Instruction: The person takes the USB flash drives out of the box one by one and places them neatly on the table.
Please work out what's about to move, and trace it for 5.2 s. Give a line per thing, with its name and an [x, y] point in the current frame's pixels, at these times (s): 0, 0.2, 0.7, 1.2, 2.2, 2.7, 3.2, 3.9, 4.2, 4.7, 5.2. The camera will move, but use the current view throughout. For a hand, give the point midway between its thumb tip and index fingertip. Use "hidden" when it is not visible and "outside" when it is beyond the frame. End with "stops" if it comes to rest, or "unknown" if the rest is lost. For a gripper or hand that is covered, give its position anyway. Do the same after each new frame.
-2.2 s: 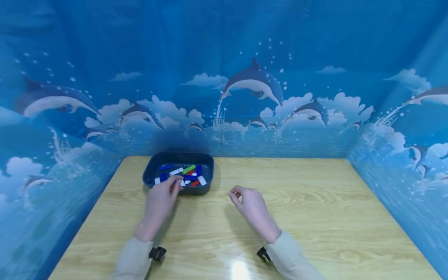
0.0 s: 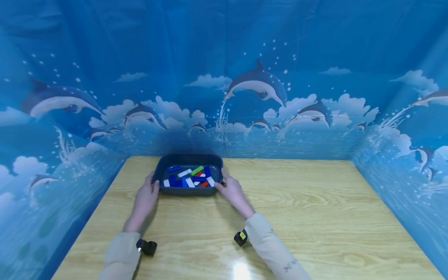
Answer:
dark plastic box: [188, 175] [190, 175] [197, 175] [203, 176] [220, 178] [227, 178] [233, 178] [238, 179] [238, 179] [239, 180] [239, 185]
left hand: [153, 176] [156, 177] [162, 177] [169, 178] [187, 180] [194, 181] [201, 181] [207, 181] [206, 178] [206, 180] [205, 186]
right hand: [218, 175] [220, 175] [227, 176] [234, 178] [252, 179] [259, 179] [265, 180] [270, 181] [271, 180] [272, 182] [274, 186]

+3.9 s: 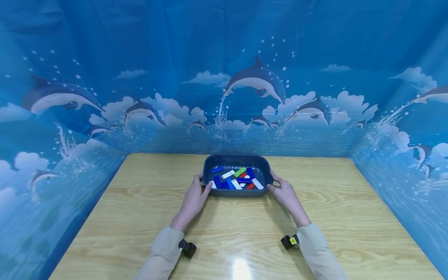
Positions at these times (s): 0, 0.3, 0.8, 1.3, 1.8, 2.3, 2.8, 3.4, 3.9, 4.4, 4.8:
dark plastic box: [237, 176] [237, 176] [238, 178] [238, 182] [239, 186] stops
left hand: [206, 178] [205, 175] [205, 177] [204, 183] [204, 188] [204, 191] [204, 192] [204, 191] [204, 191] [203, 185] [214, 170]
right hand: [269, 178] [270, 177] [271, 179] [272, 183] [274, 188] [275, 191] [274, 190] [262, 207] stops

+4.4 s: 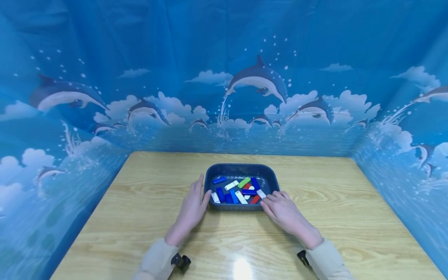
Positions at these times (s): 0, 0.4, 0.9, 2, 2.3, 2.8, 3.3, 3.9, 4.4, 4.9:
dark blue USB flash drive: [221, 195] [221, 195] [221, 195] [231, 187] [229, 183] [215, 186] [196, 201] [194, 220] [193, 222] [191, 224]
left hand: [205, 183] [216, 168] [223, 190] [229, 186] [229, 181] [213, 183] [193, 199] [193, 219] [192, 221] [190, 224]

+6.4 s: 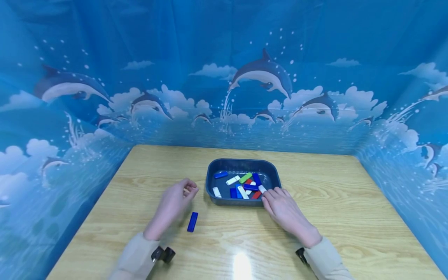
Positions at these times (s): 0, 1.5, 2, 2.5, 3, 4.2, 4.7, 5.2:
white USB flash drive: [217, 192] hidden [228, 186] [231, 182] [229, 185] [204, 214] [202, 215] [200, 221]
left hand: [196, 190] [221, 187] [227, 192] [232, 184] [229, 186] [204, 212] [205, 213] [202, 219]

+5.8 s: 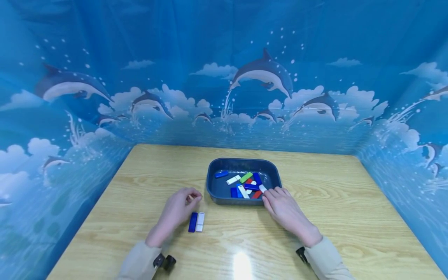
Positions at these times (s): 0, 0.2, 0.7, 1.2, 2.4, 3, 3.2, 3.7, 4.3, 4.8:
blue USB flash drive: [222, 174] [222, 174] [222, 174] [222, 174] [231, 180] [234, 178] [236, 180] [231, 183] [219, 196] [210, 212]
left hand: [200, 199] [203, 191] [221, 176] [225, 177] [228, 180] [233, 181] [235, 180] [230, 182] [218, 195] [212, 208]

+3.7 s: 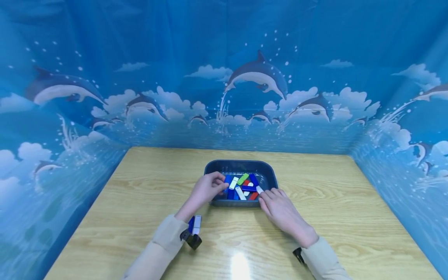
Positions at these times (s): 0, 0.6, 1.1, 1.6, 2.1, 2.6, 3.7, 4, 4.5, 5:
blue USB flash drive: [227, 184] [215, 198] [207, 214] [208, 219] [205, 221] [205, 224] [205, 224] [205, 224] hidden hidden
left hand: [226, 183] [215, 197] [209, 210] [211, 216] [208, 219] [202, 206] [230, 187] [230, 195] stops

